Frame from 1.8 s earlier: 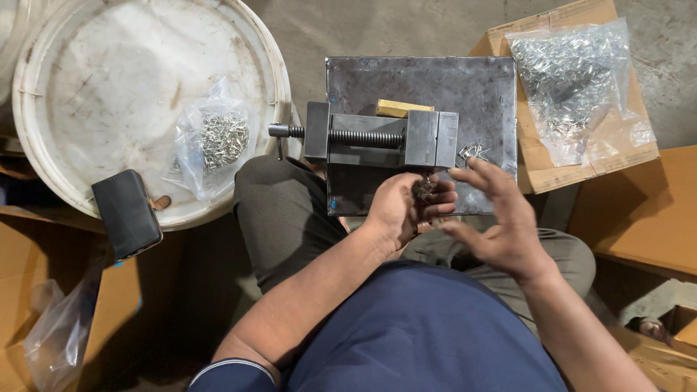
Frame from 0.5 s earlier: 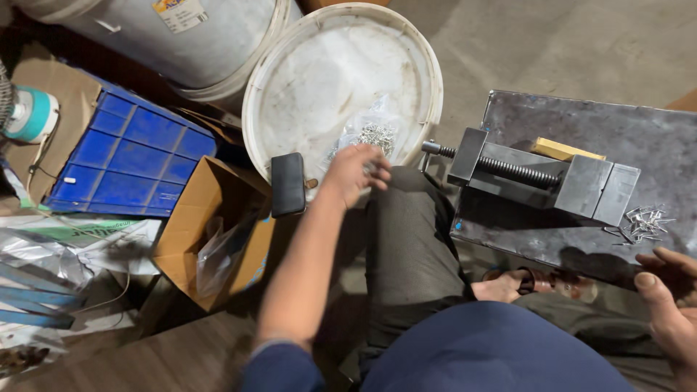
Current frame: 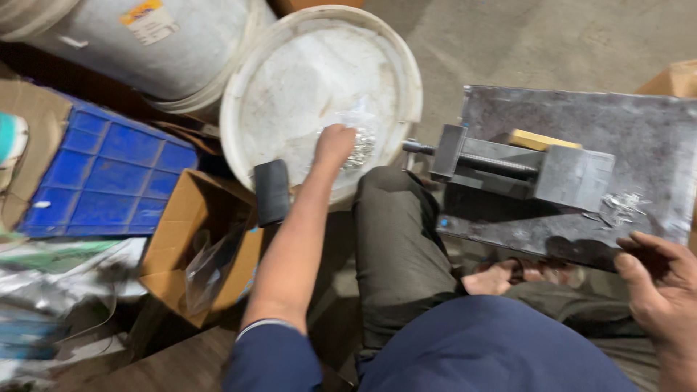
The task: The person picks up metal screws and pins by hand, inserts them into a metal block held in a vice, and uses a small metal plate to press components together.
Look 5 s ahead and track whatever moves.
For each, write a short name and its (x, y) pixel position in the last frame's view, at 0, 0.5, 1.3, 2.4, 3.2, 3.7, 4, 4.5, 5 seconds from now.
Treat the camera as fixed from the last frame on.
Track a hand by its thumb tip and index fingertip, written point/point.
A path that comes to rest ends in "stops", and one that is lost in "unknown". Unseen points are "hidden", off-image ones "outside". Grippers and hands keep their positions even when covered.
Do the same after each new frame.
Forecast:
left hand: (357, 121)/(355, 128) (392, 141)/(391, 141) (390, 152)/(384, 126) (542, 230)/(536, 240) (533, 233)/(536, 227) (534, 233)/(536, 228) (535, 233)/(535, 227) (536, 240)/(534, 228) (543, 243)/(542, 229)
right hand: (611, 233)/(628, 220) (621, 237)/(629, 225) (588, 230)/(598, 227) (539, 241)/(545, 238) (584, 171)/(591, 166) (577, 177)/(582, 169) (594, 183)/(599, 174) (632, 239)/(637, 228) (608, 230)/(617, 225)

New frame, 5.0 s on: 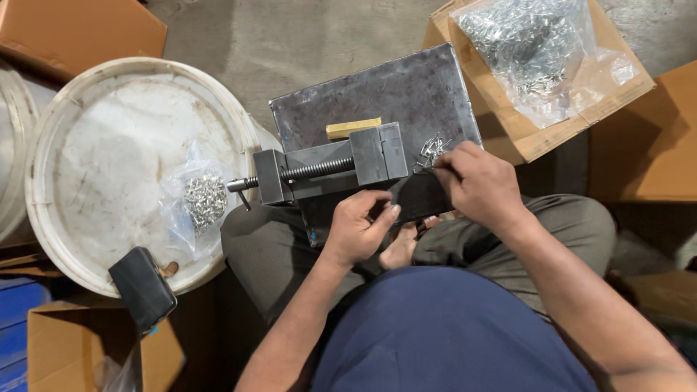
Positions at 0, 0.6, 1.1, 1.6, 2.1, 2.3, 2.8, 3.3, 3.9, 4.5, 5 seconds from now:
small metal pin: (432, 167) (421, 188) (405, 208) (381, 131) hidden hidden hidden hidden hidden hidden hidden
small metal pin: hidden hidden hidden hidden hidden hidden (432, 156) (438, 156) (417, 197) (405, 197) (395, 198)
left hand: (397, 209)/(392, 196) (418, 198)/(420, 185) (402, 214)/(398, 213) (388, 205)/(385, 202) (388, 208)/(384, 203) (390, 214)/(386, 210) (396, 214)/(388, 209) (400, 213)/(393, 205) (411, 211)/(412, 191) (410, 201)/(408, 206) (404, 200)/(407, 205)
right hand: (438, 172)/(441, 166) (430, 184)/(429, 184) (416, 209)/(415, 202) (388, 132)/(392, 127) (414, 121)/(413, 114) (451, 136)/(454, 127) (438, 159)/(442, 153) (436, 152)/(438, 152) (436, 192)/(431, 198) (395, 191)/(396, 193) (390, 192)/(389, 193)

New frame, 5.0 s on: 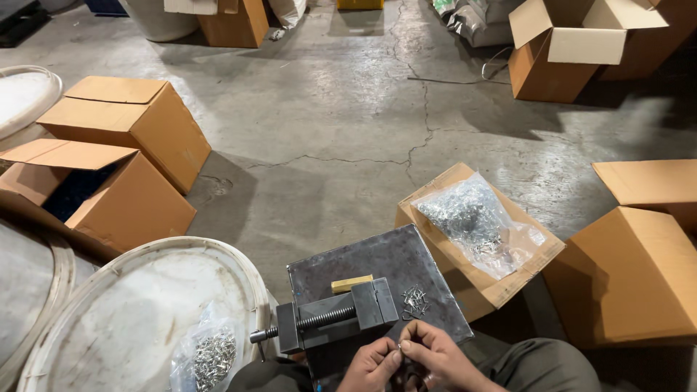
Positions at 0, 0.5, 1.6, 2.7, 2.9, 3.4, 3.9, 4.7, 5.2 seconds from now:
small metal pin: (399, 345) (396, 320) (388, 279) (366, 282) (370, 286) (373, 285) (366, 285) (369, 284) (371, 288)
left hand: (406, 347)/(410, 353) (393, 330)/(393, 336) (358, 285)/(361, 298) (364, 283)/(369, 292) (363, 283)/(369, 292) (359, 278)/(363, 289) (364, 285)/(371, 294) (358, 274)/(362, 283) (356, 274)/(359, 283)
right hand: (394, 338)/(393, 340) (405, 322)/(405, 319) (396, 285)/(395, 282) (378, 290)/(377, 280) (380, 285)/(381, 280) (383, 288)/(384, 282) (377, 293)/(376, 280) (383, 287)/(384, 282) (397, 270)/(397, 263)

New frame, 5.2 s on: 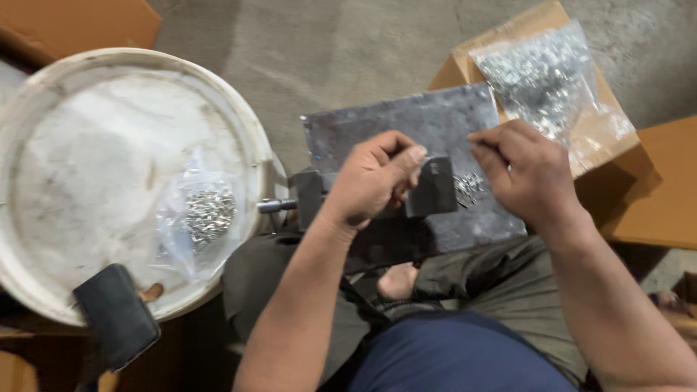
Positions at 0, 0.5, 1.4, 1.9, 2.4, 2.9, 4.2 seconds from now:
small metal pin: hidden (471, 185) (475, 181) (451, 166) (438, 170) (434, 176) hidden
left hand: (420, 148)/(419, 159) (417, 152)/(416, 163) (471, 187)/(469, 175) (409, 138)/(412, 150) (411, 141)/(408, 147) (410, 148)/(405, 148) (439, 182)/(442, 186)
right hand: (472, 149)/(473, 139) (473, 192)/(474, 176) (487, 178)/(478, 184) (460, 167)/(464, 159) (447, 171)/(449, 166) (487, 161)/(487, 150) (458, 176)/(451, 175)

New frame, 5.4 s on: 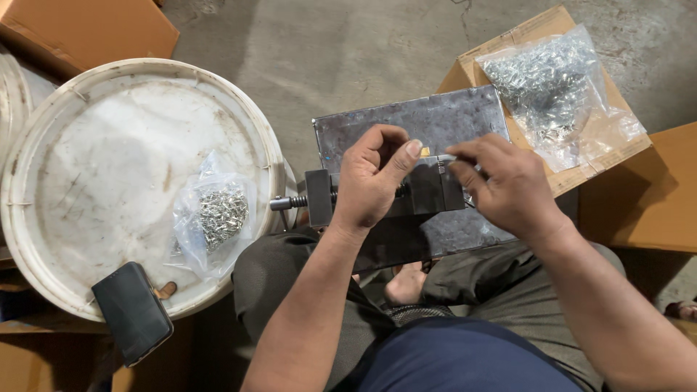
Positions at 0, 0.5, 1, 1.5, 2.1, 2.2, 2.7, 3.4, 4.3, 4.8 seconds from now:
small metal pin: hidden hidden hidden (478, 189) (473, 183) (466, 183) (452, 191) (446, 170) (460, 158) (459, 178)
left hand: (417, 144)/(412, 145) (415, 151)/(410, 150) (417, 154)/(411, 147) (420, 157)/(413, 149) (468, 193)/(463, 170) (460, 186)/(460, 176) (440, 186)/(431, 206) (428, 166)/(423, 187) (431, 170)/(425, 192) (431, 166)/(436, 183)
right hand: (452, 164)/(454, 154) (475, 189)/(477, 180) (485, 198)/(485, 185) (485, 193)/(487, 187) (496, 178)/(485, 183) (482, 179)/(472, 183) (466, 191)/(463, 192) (459, 178)/(464, 174) (458, 165)/(462, 153) (463, 178)/(464, 174)

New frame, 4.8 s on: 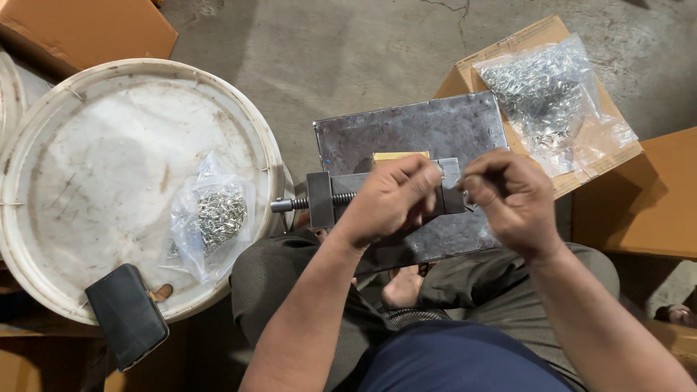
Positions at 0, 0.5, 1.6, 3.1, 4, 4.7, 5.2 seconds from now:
small metal pin: (458, 182) (445, 179) (443, 173) hidden hidden hidden hidden
small metal pin: hidden hidden hidden (483, 227) hidden (460, 245) (453, 261)
left hand: (432, 169)/(436, 187) (377, 134)/(377, 115) (382, 133)/(374, 112) (483, 241)/(486, 235) (457, 243)/(455, 244) (460, 256)/(462, 257) (449, 266)/(443, 272)
right hand: (463, 182)/(464, 178) (455, 182)/(458, 176) (448, 177)/(452, 170) (490, 223)/(485, 220) (463, 237)/(458, 232) (464, 239)/(462, 235) (463, 259)/(462, 253)

